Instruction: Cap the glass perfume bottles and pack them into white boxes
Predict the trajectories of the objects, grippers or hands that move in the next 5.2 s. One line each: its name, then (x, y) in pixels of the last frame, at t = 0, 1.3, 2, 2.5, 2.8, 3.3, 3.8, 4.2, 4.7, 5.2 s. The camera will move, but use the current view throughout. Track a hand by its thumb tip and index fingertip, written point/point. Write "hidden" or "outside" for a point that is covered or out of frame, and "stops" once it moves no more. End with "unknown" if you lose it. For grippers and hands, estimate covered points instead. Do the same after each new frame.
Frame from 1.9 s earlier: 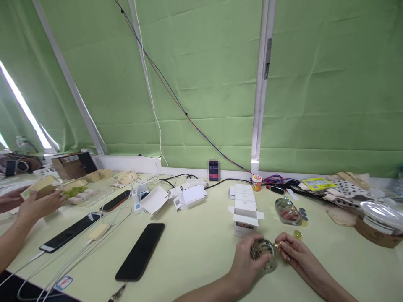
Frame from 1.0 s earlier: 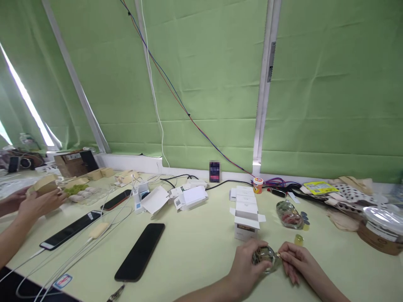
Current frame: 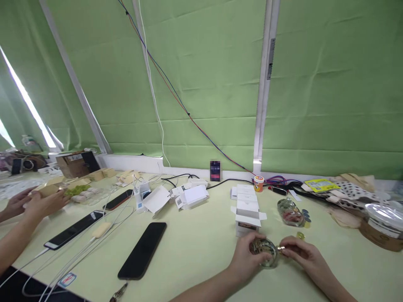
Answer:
round glass perfume bottle: (266, 253) (267, 253) (272, 258) (272, 256) (273, 259) (273, 257) stops
left hand: (273, 259)/(266, 240) (265, 240)/(263, 239) (268, 250)/(266, 242) (267, 246)/(267, 240) (268, 251)/(268, 243) (267, 248)/(267, 242) (267, 249)/(267, 244) (266, 248)/(267, 242) (267, 249)/(267, 243) (266, 246)/(265, 241)
right hand: (283, 249)/(280, 248) (284, 244)/(278, 240) (283, 244)/(282, 253) (286, 245)/(280, 243) (286, 247)/(282, 254) (288, 245)/(279, 241) (286, 246)/(283, 253) (286, 245)/(281, 247) (285, 246)/(284, 255) (287, 244)/(279, 241)

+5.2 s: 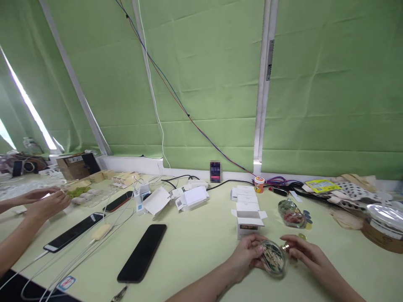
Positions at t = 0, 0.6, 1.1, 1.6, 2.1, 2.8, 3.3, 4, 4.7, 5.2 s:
gold bottle cap: (302, 237) (302, 237) (302, 237) (302, 237) (302, 237) (302, 237) (301, 239) (290, 244) (288, 251) (287, 252)
right hand: (289, 246)/(280, 243) (286, 248)/(283, 257) (287, 249)/(284, 255) (288, 247)/(280, 242) (286, 247)/(284, 253) (286, 247)/(283, 253) (304, 233)/(300, 233) (292, 241)/(286, 240) (289, 252)/(284, 247) (287, 249)/(281, 252)

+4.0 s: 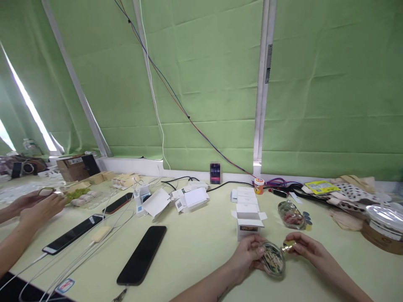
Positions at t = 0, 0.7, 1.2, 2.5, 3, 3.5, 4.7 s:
round glass perfume bottle: (273, 259) (273, 261) (273, 263) (280, 263) (289, 239) hidden hidden
gold bottle cap: (290, 245) (288, 252) (288, 253) (285, 250) (307, 235) hidden hidden
white box with yellow flower picture: (249, 228) (249, 228) (249, 228) (249, 228) (250, 229) (274, 253) (273, 254)
left hand: (267, 250)/(266, 243) (268, 253)/(266, 245) (269, 256)/(267, 245) (237, 225)/(230, 217) (243, 229)/(232, 214) (262, 258)/(264, 237) (258, 257)/(270, 243)
right hand: (292, 242)/(287, 241) (290, 253)/(284, 248) (287, 250)/(282, 254) (287, 260)/(278, 235) (299, 242)/(299, 225) unknown

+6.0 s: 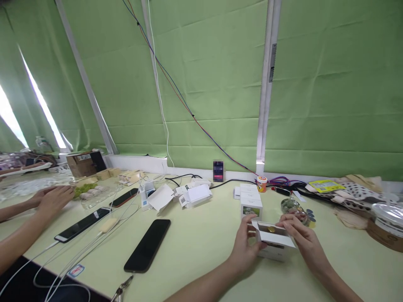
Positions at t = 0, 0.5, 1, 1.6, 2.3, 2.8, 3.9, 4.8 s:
left hand: (265, 246)/(257, 219) (261, 248)/(271, 233) (263, 245)/(271, 231) (266, 243)/(256, 222) (261, 245)/(267, 231) (260, 246)/(267, 232) (265, 238)/(262, 228) (265, 240)/(262, 222)
right hand: (285, 223)/(278, 228) (280, 226)/(276, 221) (279, 225)/(274, 220) (277, 225)/(272, 225) (292, 216)/(277, 223) (278, 224)/(274, 222) stops

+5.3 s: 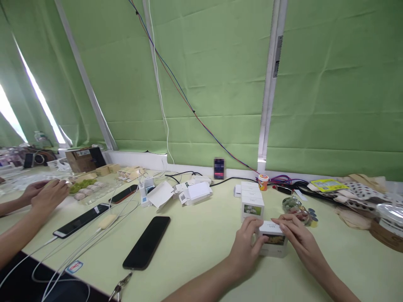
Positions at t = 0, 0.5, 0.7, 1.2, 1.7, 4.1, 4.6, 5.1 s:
white box with yellow flower picture: (273, 240) (269, 239) (267, 235) (267, 236) (265, 239) (254, 221) (254, 217) (254, 217)
flat white cardboard insert: (200, 190) (200, 190) (200, 190) (200, 190) (200, 190) (200, 190) (200, 190) (215, 196)
left hand: (266, 237)/(267, 225) (270, 245)/(259, 218) (266, 236)/(254, 215) (262, 275)/(251, 206) (262, 267)/(254, 211) (234, 207)/(235, 201) (221, 201)/(216, 189) (203, 203)/(213, 193)
right hand: (282, 225)/(270, 221) (277, 236)/(270, 214) (276, 262)/(272, 209) (267, 254)/(276, 213) (268, 255)/(270, 218) (262, 225)/(261, 210) (264, 231)/(262, 216) (261, 248)/(252, 240)

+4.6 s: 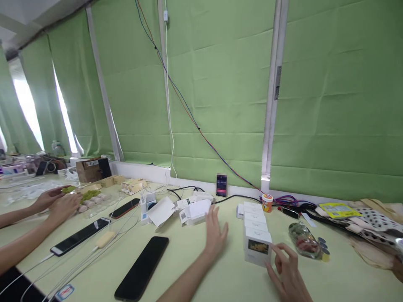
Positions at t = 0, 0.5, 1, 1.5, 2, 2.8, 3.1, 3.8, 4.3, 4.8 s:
white box with white flower picture: (188, 215) (193, 213) (197, 211) (200, 214) (212, 218) (250, 267) (257, 264) (269, 274) (259, 269) (253, 261)
flat white cardboard insert: (200, 209) (218, 216) (227, 229) stops
left hand: (225, 222)/(220, 208) (206, 222)/(216, 211) (205, 224)/(198, 207) (203, 223)/(197, 207) (203, 210)/(219, 212) (247, 254)/(244, 232) (251, 261)/(242, 229) (252, 276)/(265, 269) (250, 266)/(246, 235) (244, 250)/(236, 224)
right hand: (272, 262)/(269, 244) (268, 283)/(258, 273) (263, 279)/(252, 274) (262, 280)/(251, 271) (267, 274)/(257, 264) (269, 274)/(268, 241) (272, 268)/(269, 237) (273, 276)/(273, 250) (276, 277)/(276, 248) (270, 281)/(264, 242)

